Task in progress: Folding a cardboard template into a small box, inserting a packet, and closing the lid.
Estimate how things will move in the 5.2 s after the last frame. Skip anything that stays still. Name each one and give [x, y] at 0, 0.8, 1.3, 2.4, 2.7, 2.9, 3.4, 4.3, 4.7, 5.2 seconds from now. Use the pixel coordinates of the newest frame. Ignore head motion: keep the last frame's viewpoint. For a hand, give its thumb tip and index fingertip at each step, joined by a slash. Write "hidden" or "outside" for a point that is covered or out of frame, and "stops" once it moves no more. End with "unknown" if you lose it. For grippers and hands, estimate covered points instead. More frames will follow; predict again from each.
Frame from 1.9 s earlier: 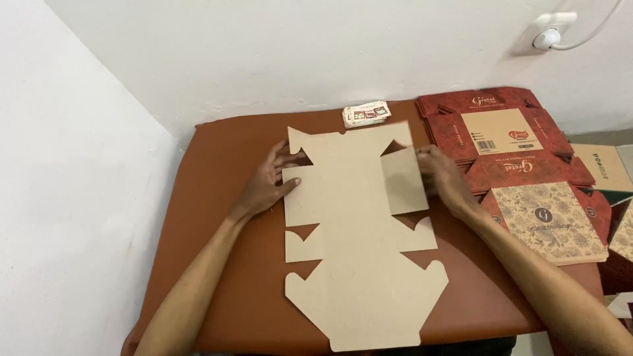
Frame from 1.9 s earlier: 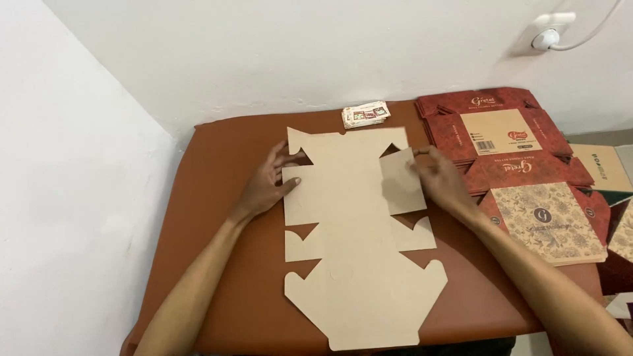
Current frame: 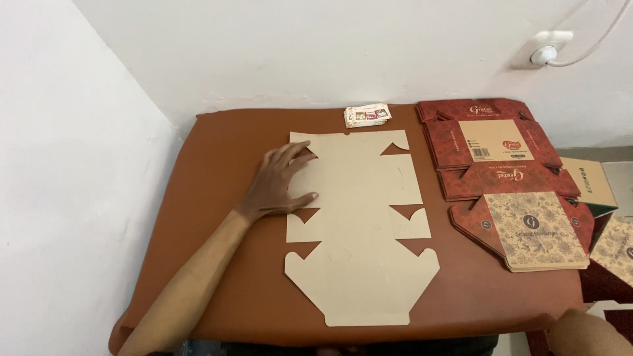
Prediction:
die-cut cardboard box template: [357, 220] [358, 216] [357, 215] [357, 215] [358, 213] [358, 211] [355, 198] [356, 213] [357, 212] [357, 200]
stack of small white packets: [367, 115] [367, 115] [367, 115] [367, 115] [367, 115] [367, 115] [367, 115] [363, 109] [373, 104] [384, 110]

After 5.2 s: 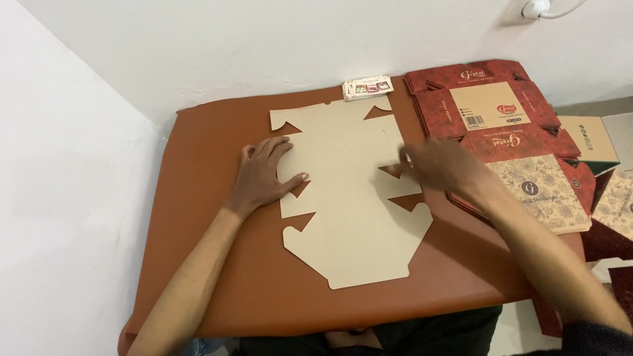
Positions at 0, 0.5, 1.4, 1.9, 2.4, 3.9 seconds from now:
left hand: [305, 176]/[293, 147] [307, 177]/[294, 148] [304, 201]/[287, 212] [308, 206]/[300, 211] [330, 254]/[334, 229] [328, 234]/[343, 198]
right hand: [402, 166]/[414, 166] [409, 206]/[416, 207] [361, 216]/[357, 226] [358, 224]/[354, 219] [362, 239]/[350, 220] [367, 233]/[351, 215]

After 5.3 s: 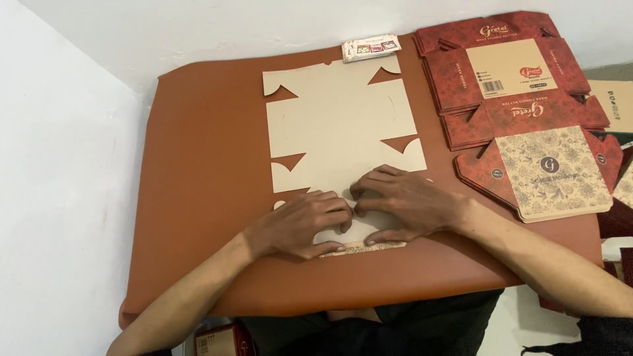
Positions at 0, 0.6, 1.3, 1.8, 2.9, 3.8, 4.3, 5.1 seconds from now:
left hand: [344, 246]/[339, 229] [352, 260]/[342, 231] [337, 215]/[345, 185] [336, 212]/[344, 186] [331, 200]/[338, 179] [297, 171]/[302, 150] [319, 189]/[328, 186] [331, 234]/[333, 209]
right hand: [368, 243]/[367, 214] [365, 242]/[363, 204] [400, 140]/[386, 133] [372, 170]/[368, 165] [369, 174]/[364, 167] [371, 171]/[365, 168] [367, 174]/[363, 170] [367, 177]/[358, 154]

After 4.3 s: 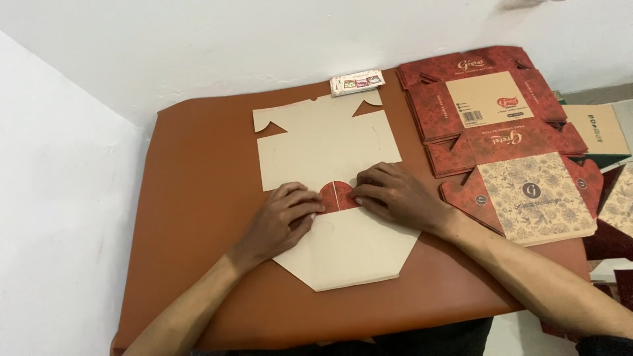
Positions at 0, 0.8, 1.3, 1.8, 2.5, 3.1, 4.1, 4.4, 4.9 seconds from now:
die-cut cardboard box template: [333, 189] [334, 187] [337, 185] [330, 168] [336, 161] [333, 163] [327, 156] stops
left hand: [313, 214]/[322, 211] [326, 259]/[327, 233] [325, 286]/[330, 268] [290, 222]/[288, 197] [300, 202]/[271, 167] [272, 199]/[268, 152] [291, 187]/[294, 157] [307, 205]/[309, 171] [310, 201]/[313, 174]
right hand: [359, 198]/[355, 194] [359, 201]/[350, 179] [378, 201]/[371, 193] [387, 197]/[379, 187] [394, 164]/[394, 146] [385, 160]/[388, 147] [366, 174]/[363, 151] [365, 177]/[364, 159] [360, 188]/[346, 175]

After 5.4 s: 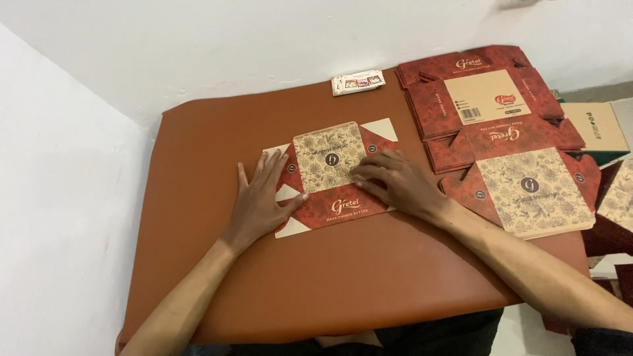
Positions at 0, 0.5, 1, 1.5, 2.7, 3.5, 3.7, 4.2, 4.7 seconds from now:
die-cut cardboard box template: [334, 175] [334, 175] [332, 171] [334, 184] [342, 217] [339, 212] [342, 208] [342, 194] [338, 176]
left hand: [307, 198]/[288, 156] [310, 194]/[292, 149] [292, 207]/[297, 183] [317, 222]/[329, 185] [319, 248]/[320, 240] [312, 228]/[320, 199] [306, 214]/[322, 191] [312, 212]/[315, 197] [311, 227]/[316, 197]
right hand: [355, 184]/[355, 173] [360, 181]/[366, 133] [377, 191]/[371, 174] [358, 200]/[352, 186] [361, 202]/[346, 180] [361, 205]/[351, 182] [359, 202]/[350, 181] [361, 188]/[360, 182] [381, 159]/[369, 138]

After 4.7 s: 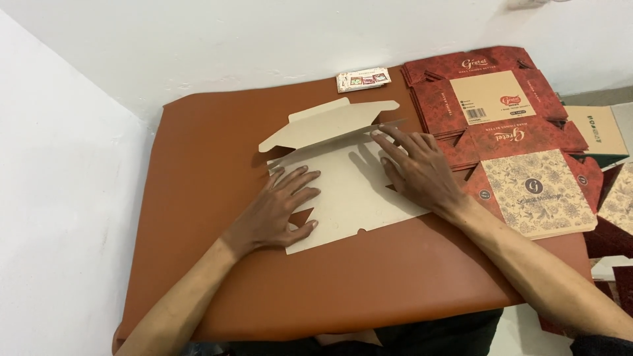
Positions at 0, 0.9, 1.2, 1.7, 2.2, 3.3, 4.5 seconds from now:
die-cut cardboard box template: [341, 173] [340, 172] [339, 173] [335, 170] [335, 170] [338, 162] [341, 154]
left hand: [313, 224]/[319, 194] [323, 253]/[331, 198] [313, 220]/[322, 189] [284, 197]/[309, 182] [323, 232]/[319, 206] [299, 201]/[299, 170] [331, 230]/[341, 201]
right hand: [385, 157]/[374, 136] [432, 164]/[387, 155] [371, 195]/[359, 190] [356, 207]/[338, 206] [354, 219]/[339, 224] [389, 196]/[399, 155] [353, 204]/[344, 182]

